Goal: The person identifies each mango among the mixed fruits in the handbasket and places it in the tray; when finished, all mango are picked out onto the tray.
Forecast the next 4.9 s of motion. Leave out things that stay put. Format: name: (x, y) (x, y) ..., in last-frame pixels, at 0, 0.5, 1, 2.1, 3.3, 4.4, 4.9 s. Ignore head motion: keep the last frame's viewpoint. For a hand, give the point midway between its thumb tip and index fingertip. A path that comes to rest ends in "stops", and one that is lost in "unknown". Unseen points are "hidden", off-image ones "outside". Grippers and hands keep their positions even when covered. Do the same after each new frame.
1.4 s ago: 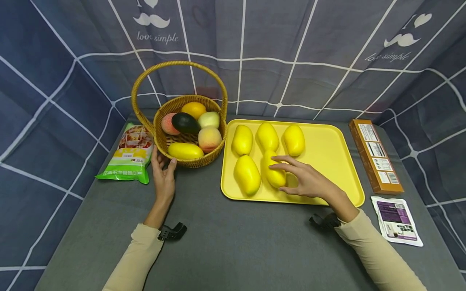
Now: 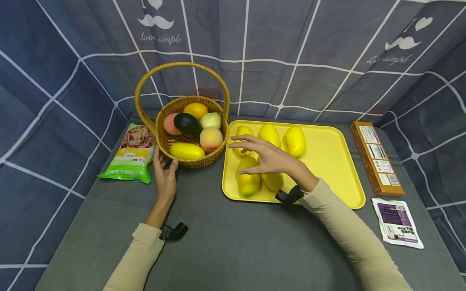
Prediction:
yellow mango: (187, 151) (187, 151) (184, 150) (184, 149) (195, 142) (265, 146) (294, 168)
right hand: (232, 161) (191, 150) (174, 150) (176, 154) (191, 148) (262, 155) (294, 175)

